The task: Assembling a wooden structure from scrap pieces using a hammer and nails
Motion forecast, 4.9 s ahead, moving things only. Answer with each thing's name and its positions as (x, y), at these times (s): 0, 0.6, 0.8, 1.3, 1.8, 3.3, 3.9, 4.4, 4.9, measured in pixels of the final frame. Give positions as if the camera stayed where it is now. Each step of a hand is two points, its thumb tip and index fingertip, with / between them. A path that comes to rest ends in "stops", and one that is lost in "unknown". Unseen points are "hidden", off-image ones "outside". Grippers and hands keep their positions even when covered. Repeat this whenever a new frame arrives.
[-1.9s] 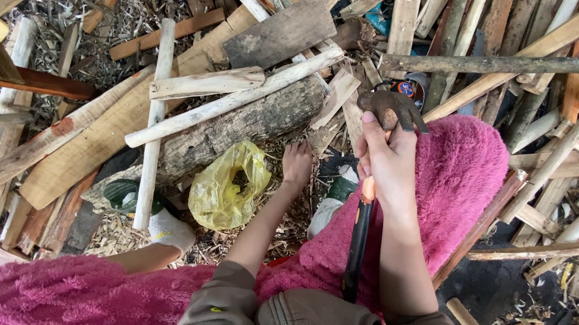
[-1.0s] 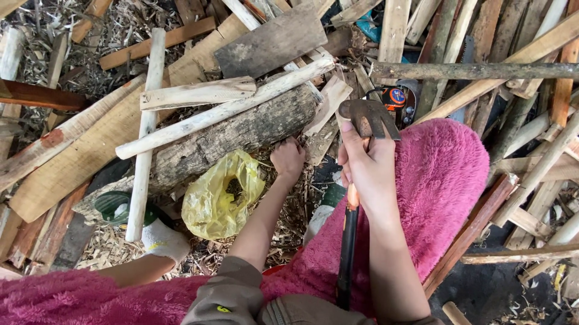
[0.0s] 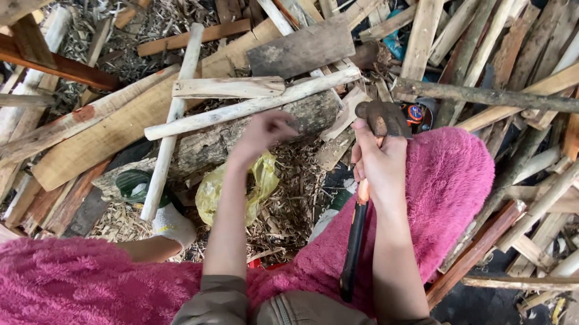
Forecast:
claw hammer with black and orange handle: (364, 190) (363, 187) (357, 176) (358, 172) (322, 189) (331, 189) stops
pale wooden frame of two round sticks and a flat brace: (222, 113) (220, 124) (220, 130) (218, 134) (215, 130) (223, 131) (228, 125) (231, 126) (235, 124)
flat grey-brown board: (301, 48) (301, 48) (301, 48) (301, 48) (301, 48) (313, 84) (311, 90) (314, 91) (302, 80)
left hand: (295, 134)/(297, 121) (223, 102)/(227, 104) (229, 105)/(230, 106) (233, 111)/(231, 112) (234, 110)/(233, 109) (226, 109)/(230, 103) (237, 97)/(237, 93) (236, 100)/(237, 95) (242, 95)/(243, 92)
right hand: (361, 123)/(355, 130) (357, 119)/(352, 134) (352, 119)/(350, 129) (376, 136)/(375, 140) (345, 159)/(344, 163) (359, 87)/(366, 84) (359, 77)/(368, 86) (357, 82)/(365, 79) (303, 80)/(320, 56)

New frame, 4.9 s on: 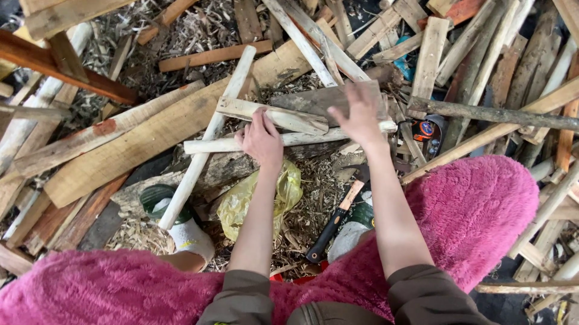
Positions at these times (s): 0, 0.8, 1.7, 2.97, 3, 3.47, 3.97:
flat grey-brown board: (327, 104) (329, 97) (334, 94) stops
left hand: (263, 114)/(263, 111) (315, 102)/(310, 96) (322, 109)/(318, 104) (323, 107)/(319, 105) (323, 108)/(319, 105) (324, 110)/(321, 107) (326, 112)/(321, 111)
right hand: (327, 103)/(344, 80) (326, 132)/(332, 88) (324, 131)/(333, 85) (324, 130)/(333, 86) (324, 130)/(333, 86) (324, 128)/(332, 84) (359, 111)/(355, 100)

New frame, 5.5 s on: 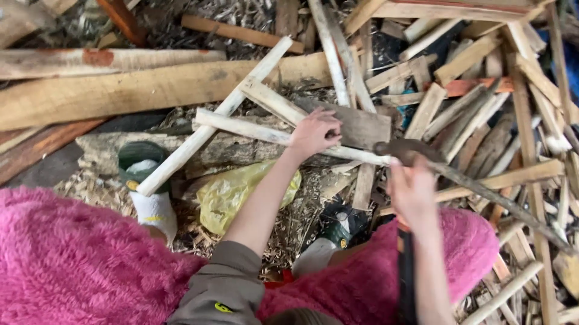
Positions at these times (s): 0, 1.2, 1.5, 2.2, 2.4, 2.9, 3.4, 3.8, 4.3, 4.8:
claw hammer with black and orange handle: (404, 221) (363, 191) (362, 193) (364, 197) (364, 200) (360, 201) (365, 187) (364, 184) (367, 184) (364, 178)
left hand: (341, 139)/(335, 134) (343, 143)/(338, 140) (343, 142)/(339, 139) (341, 145)/(337, 138) (343, 144)/(339, 136) (321, 106)/(307, 94) (331, 111)/(315, 91) (332, 110)/(315, 92) stops
right hand: (395, 160)/(398, 157) (353, 135)/(355, 137) (352, 137)/(356, 138) (356, 142)/(359, 136) (358, 144)/(360, 144) (354, 147)/(354, 148) (355, 135)/(360, 137) (358, 131)/(364, 135) (359, 132)/(362, 135) (364, 125)/(366, 129)

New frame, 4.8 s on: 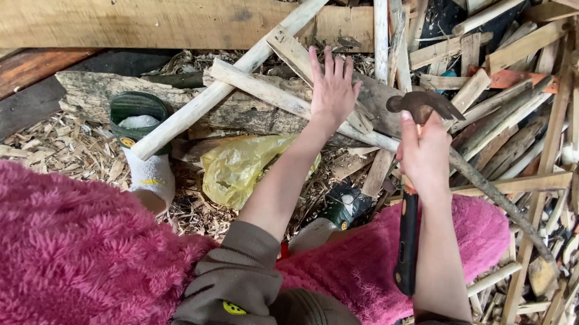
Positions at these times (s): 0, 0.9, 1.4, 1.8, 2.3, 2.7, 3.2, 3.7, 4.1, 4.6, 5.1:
claw hammer with black and orange handle: (411, 185) (399, 189) (403, 187) (406, 188) (406, 186) (399, 187) (400, 196) (403, 189) (411, 185) (411, 181) (425, 184)
left hand: (362, 80)/(346, 52) (359, 81)/(345, 52) (358, 78)/(344, 51) (352, 82)/(341, 58) (355, 81)/(342, 53) (354, 84)/(345, 56) (354, 86)/(348, 58) (350, 88)/(347, 59) (352, 86)/(349, 60) (354, 88)/(353, 60) (350, 84)/(352, 63)
right hand: (405, 115)/(404, 120) (403, 120)/(414, 104) (403, 116)/(402, 114) (405, 118)/(404, 132) (406, 111)/(403, 118) (398, 116)/(402, 146) (399, 127)/(398, 130) (393, 119)/(394, 132) (409, 115)/(411, 133) (397, 113)/(396, 117) (402, 109)/(402, 112)

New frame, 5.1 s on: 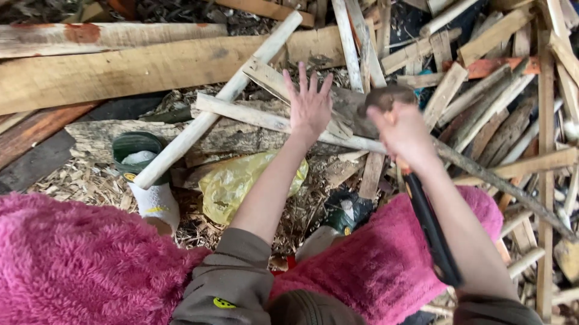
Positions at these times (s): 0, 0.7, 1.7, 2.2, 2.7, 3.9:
claw hammer with black and orange handle: (409, 175) (389, 183) (412, 175) (406, 176) (392, 184) (407, 168)
right hand: (373, 109)/(375, 111) (358, 123)/(366, 145) (370, 106)/(385, 139) (379, 106)/(387, 123) (370, 113)/(370, 139) (390, 99)/(385, 117)

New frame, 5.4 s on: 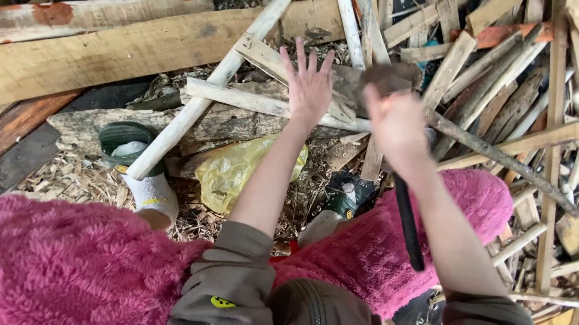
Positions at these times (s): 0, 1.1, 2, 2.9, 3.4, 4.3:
claw hammer with black and orange handle: (398, 162) (396, 161) (395, 173) (392, 168) (414, 146) (397, 170)
left hand: (333, 72)/(330, 46) (334, 73)/(327, 47) (333, 80)/(323, 49) (312, 79)/(304, 42) (307, 82)/(300, 41) (314, 78)/(301, 48)
right hand: (371, 95)/(373, 126) (387, 88)/(390, 127) (400, 106)/(396, 124) (356, 107)/(363, 128) (355, 102)/(374, 110) (368, 96)/(377, 85)

